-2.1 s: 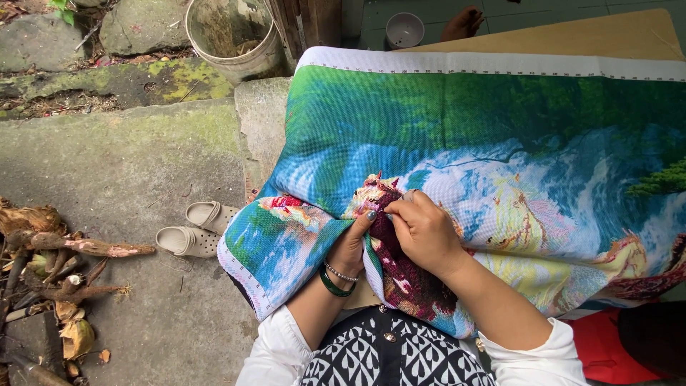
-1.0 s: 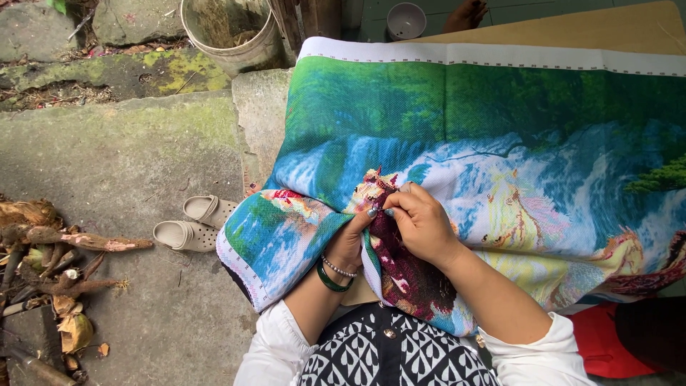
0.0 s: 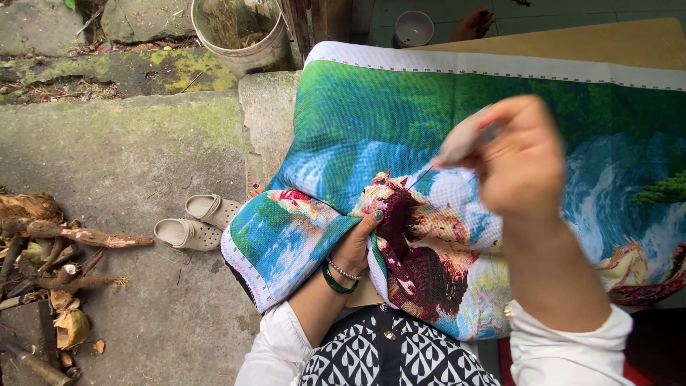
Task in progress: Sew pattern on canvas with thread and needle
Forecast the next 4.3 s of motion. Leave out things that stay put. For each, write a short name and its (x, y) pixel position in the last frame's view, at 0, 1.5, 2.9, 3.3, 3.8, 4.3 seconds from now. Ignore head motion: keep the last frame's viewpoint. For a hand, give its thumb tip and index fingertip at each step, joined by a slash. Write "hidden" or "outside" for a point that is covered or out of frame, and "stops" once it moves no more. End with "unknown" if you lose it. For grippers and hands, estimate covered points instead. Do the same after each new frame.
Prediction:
needle with maroon thread: (433, 165) (388, 214) (382, 222) stops
left hand: (381, 214)/(393, 203) (394, 224)/(388, 205) (391, 202)/(391, 211) (390, 203)/(388, 211) (384, 205)/(384, 213) (387, 200)/(386, 210)
right hand: (484, 124)/(483, 122) (401, 216)/(394, 216) (384, 222)/(389, 217) stops

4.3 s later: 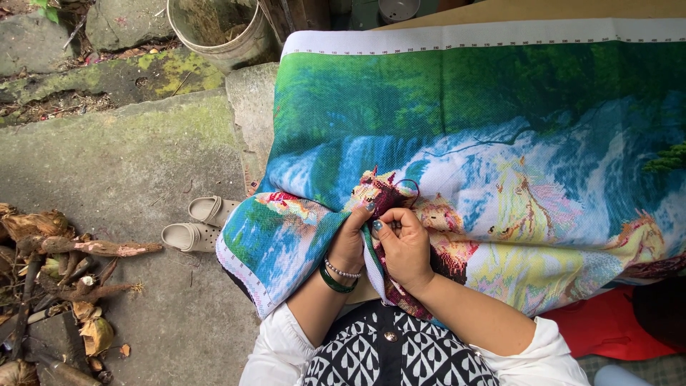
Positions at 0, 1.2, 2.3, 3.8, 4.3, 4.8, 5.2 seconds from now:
printed cross-stitch canvas: (458, 166) (457, 164) (458, 166) (421, 169) (452, 165) (446, 168) (446, 167)
needle with maroon thread: (375, 220) (376, 217) (376, 218) (419, 176) (535, 155) (375, 209) (378, 211)
left hand: (377, 198)/(377, 209) (374, 204)/(369, 212) (380, 200)/(378, 208) (373, 202)/(380, 201) (367, 208)/(385, 197) (376, 208)/(384, 211) (376, 209)/(384, 213)
right hand: (378, 222)/(382, 219) (379, 220)/(381, 219) (378, 220)/(381, 217) (447, 141)/(453, 136) (591, 130)/(597, 131) (392, 208)/(380, 207) (392, 214)/(383, 210)

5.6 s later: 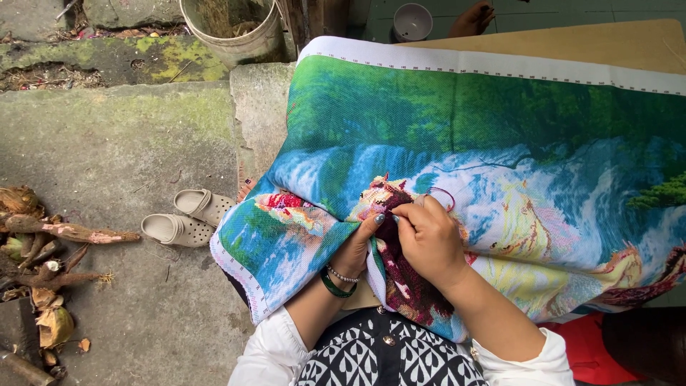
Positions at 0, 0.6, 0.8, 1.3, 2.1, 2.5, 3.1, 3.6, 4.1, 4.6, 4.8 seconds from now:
printed cross-stitch canvas: (461, 179) (462, 179) (461, 178) (461, 177) (459, 177) (460, 164) (457, 180) (465, 181) stops
needle with maroon thread: (391, 213) (391, 213) (390, 213) (389, 213) (374, 205) (397, 192) (469, 152) (400, 206) (390, 210) stops
left hand: (387, 210)/(396, 214) (386, 213)/(393, 219) (387, 212)/(388, 218) (388, 215)/(387, 220) (387, 208)/(388, 210) (393, 208)/(395, 208) (376, 211)/(392, 200) (387, 208)/(392, 209) stops
right hand: (402, 217)/(395, 212) (402, 213)/(396, 213) (401, 213)/(395, 213) (397, 212)/(394, 211) (391, 210)/(376, 209) (416, 187)/(400, 191) (539, 142)/(554, 135) (415, 212)/(401, 207) (404, 213)/(396, 211) stops

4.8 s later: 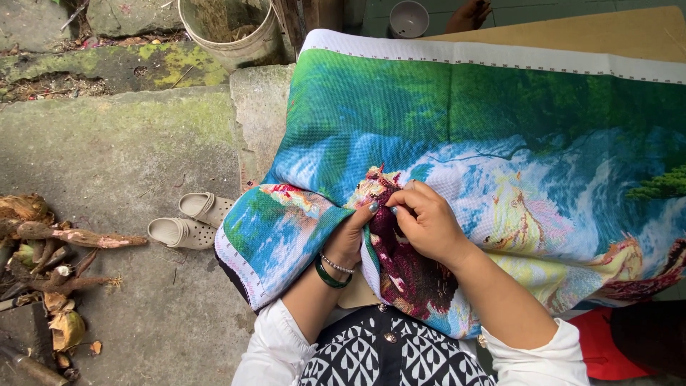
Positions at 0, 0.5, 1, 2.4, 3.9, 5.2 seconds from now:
needle with maroon thread: (386, 206) (386, 204) (384, 202) (386, 209) (384, 208) (484, 205)
left hand: (385, 204)/(386, 209) (383, 206)/(385, 207) (381, 207)/(384, 206) (382, 206)/(387, 206) (383, 209)/(382, 213) (373, 208)/(389, 193)
right hand: (398, 207)/(389, 205) (400, 201)/(390, 202) (394, 202)/(387, 202) (397, 209)/(390, 208) (394, 205)/(388, 206) (505, 201)/(491, 198)

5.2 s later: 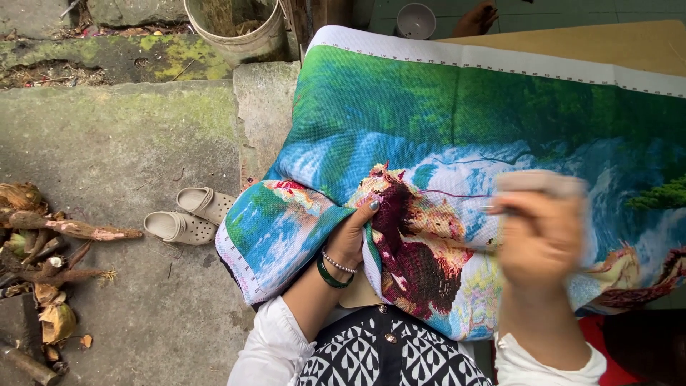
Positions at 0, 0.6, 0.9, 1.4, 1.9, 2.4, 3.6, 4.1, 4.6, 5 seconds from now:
needle with maroon thread: (491, 204) (389, 206) (389, 205) (390, 206) (390, 207) (391, 208) (557, 199) (393, 218) (393, 209) (394, 208)
left hand: (377, 205)/(392, 192) (386, 211)/(387, 210) (386, 209)/(387, 210) (391, 206)/(390, 206) (389, 206)/(389, 208) (389, 209)/(392, 211) (380, 207)/(396, 203) (390, 213)/(391, 215) stops
right hand: (511, 200)/(498, 198) (403, 211)/(392, 204) (403, 209)/(393, 206) (404, 206)/(393, 204) (402, 207)/(393, 208) (403, 206)/(394, 208) (584, 239)/(589, 224) (402, 221)/(392, 218) (401, 211)/(398, 208) (404, 208)/(398, 206)

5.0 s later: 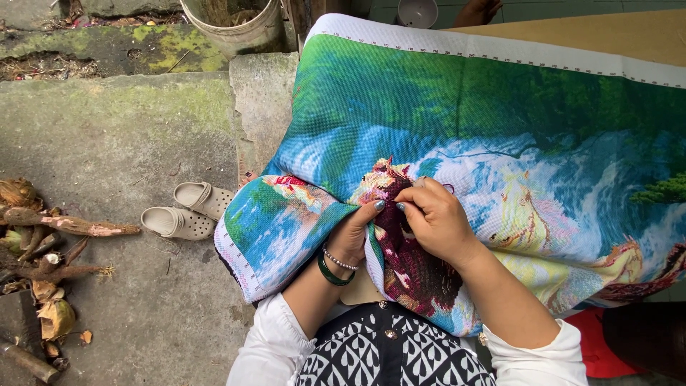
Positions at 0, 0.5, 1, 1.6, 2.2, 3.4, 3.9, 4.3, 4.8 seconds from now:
printed cross-stitch canvas: (464, 165) (464, 166) (464, 166) (464, 167) (464, 167) (467, 170) (471, 173) (475, 175) (469, 170)
needle with maroon thread: (393, 202) (392, 205) (393, 206) (393, 206) (393, 206) (369, 213) (539, 359) (422, 220) (395, 202)
left hand: (391, 206)/(391, 204) (391, 208)/(389, 201) (396, 206)/(394, 206) (391, 207)/(391, 208) (393, 207)/(392, 208) (382, 207)/(387, 208) (377, 201)/(391, 195) (388, 204)/(390, 204) (382, 203)/(383, 205)
right hand: (404, 201)/(397, 200) (404, 201)/(395, 203) (404, 205)/(397, 207) (402, 206)/(398, 204) (405, 204)/(395, 206) (378, 228)/(367, 230) outside (438, 224)/(423, 224) (408, 207)/(399, 203)

